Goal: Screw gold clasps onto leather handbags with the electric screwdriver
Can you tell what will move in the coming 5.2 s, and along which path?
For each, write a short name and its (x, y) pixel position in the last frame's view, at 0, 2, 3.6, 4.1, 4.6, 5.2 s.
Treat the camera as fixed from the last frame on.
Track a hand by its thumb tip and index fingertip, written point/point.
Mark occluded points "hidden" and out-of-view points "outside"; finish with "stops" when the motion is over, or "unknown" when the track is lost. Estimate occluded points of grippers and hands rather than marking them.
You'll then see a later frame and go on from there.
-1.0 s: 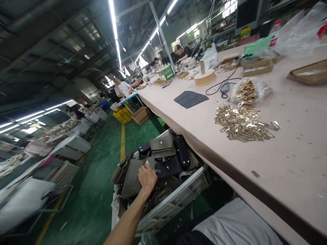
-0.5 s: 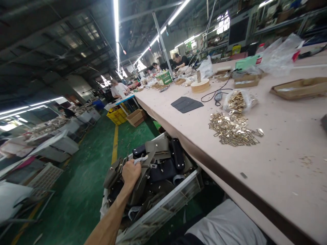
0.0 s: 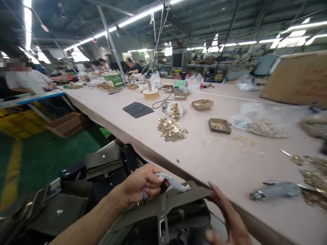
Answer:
olive leather handbag: (163, 221) hidden hidden hidden (218, 216) (196, 219)
gold clasp plate: hidden hidden hidden outside (299, 208) (201, 198)

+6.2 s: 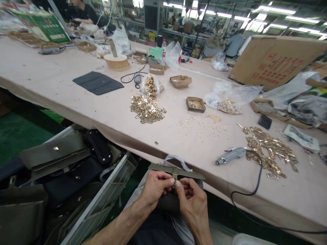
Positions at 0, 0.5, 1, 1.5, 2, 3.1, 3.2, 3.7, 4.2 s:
gold clasp plate: (175, 181) (174, 184) (176, 186) (176, 187) (176, 187) (175, 191) stops
left hand: (176, 181)/(175, 183) (177, 180)/(174, 186) (180, 181)/(175, 189) (179, 183)/(174, 189) (178, 184)/(174, 189) (178, 185)/(173, 190) (178, 184)/(172, 189) (178, 182)/(174, 189) (179, 183)/(176, 190)
right hand: (176, 182)/(177, 183) (173, 189)/(172, 200) (176, 192)/(173, 200) (176, 192)/(177, 193) (175, 194)/(177, 191) (173, 193)/(172, 200) (174, 192)/(173, 200) (175, 193)/(173, 198) (174, 196)/(172, 198)

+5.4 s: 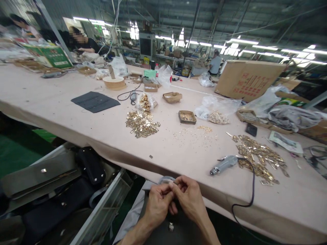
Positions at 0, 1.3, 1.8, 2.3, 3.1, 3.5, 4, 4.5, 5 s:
gold clasp backing frame: hidden hidden hidden (143, 135) (173, 181) (173, 184) (174, 185) (174, 181) (174, 180)
right hand: (171, 184)/(175, 188) (141, 135)/(141, 134) (142, 136)/(141, 136) (143, 134)/(143, 136) (175, 176)/(175, 175) (174, 178)/(175, 177) (176, 181)/(175, 179) (177, 181)/(177, 180) (177, 182)/(176, 177)

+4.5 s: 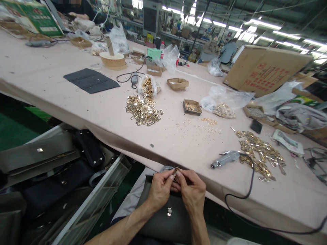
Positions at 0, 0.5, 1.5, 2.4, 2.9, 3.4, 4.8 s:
olive leather handbag: (169, 211) (169, 209) (169, 209) (170, 213) (171, 214) (171, 216) (177, 198)
left hand: (177, 175)/(181, 169) (178, 175)/(181, 167) (177, 174)/(181, 166) (180, 179)/(183, 170) (179, 177)/(183, 172) (181, 177)/(184, 175) (181, 173)/(180, 177)

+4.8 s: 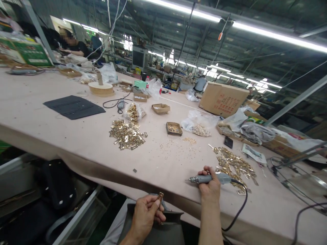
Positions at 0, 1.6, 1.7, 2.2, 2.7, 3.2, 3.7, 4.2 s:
olive leather handbag: (158, 230) (154, 220) (154, 220) (153, 221) (153, 221) (153, 226) (155, 227) (155, 229)
grey electric screwdriver: hidden (189, 160) (188, 160) (189, 160) (192, 164) (195, 167) (197, 170) (200, 170)

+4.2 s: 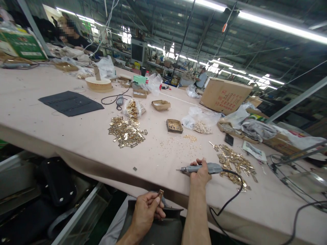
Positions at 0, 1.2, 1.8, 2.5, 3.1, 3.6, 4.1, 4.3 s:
olive leather handbag: (156, 228) (158, 237) (163, 244) (170, 243) outside (163, 223) (161, 216) (160, 216)
gold clasp plate: (161, 193) (162, 193) (165, 194) (171, 195) (171, 204) (163, 196) (162, 191) (161, 191)
gold clasp backing frame: (161, 193) (163, 192) (165, 193) (171, 194) (172, 202) (164, 196) (162, 191) (161, 190)
grey electric screwdriver: (201, 169) (209, 169) (256, 192) (261, 201) (239, 185) (199, 160) (191, 157) (190, 156)
left hand: (162, 195)/(163, 199) (165, 196)/(164, 198) (167, 198)/(165, 196) (174, 200)/(170, 197) (173, 204)/(168, 199) (165, 199)/(164, 203) (163, 193)/(164, 198) (163, 193)/(163, 198)
right hand: (204, 158)/(202, 163) (216, 158)/(213, 163) (267, 180)/(264, 185) (267, 189)/(265, 192) (242, 169)/(242, 174) (199, 151)/(201, 154) (192, 148)/(193, 152) (191, 148)/(192, 152)

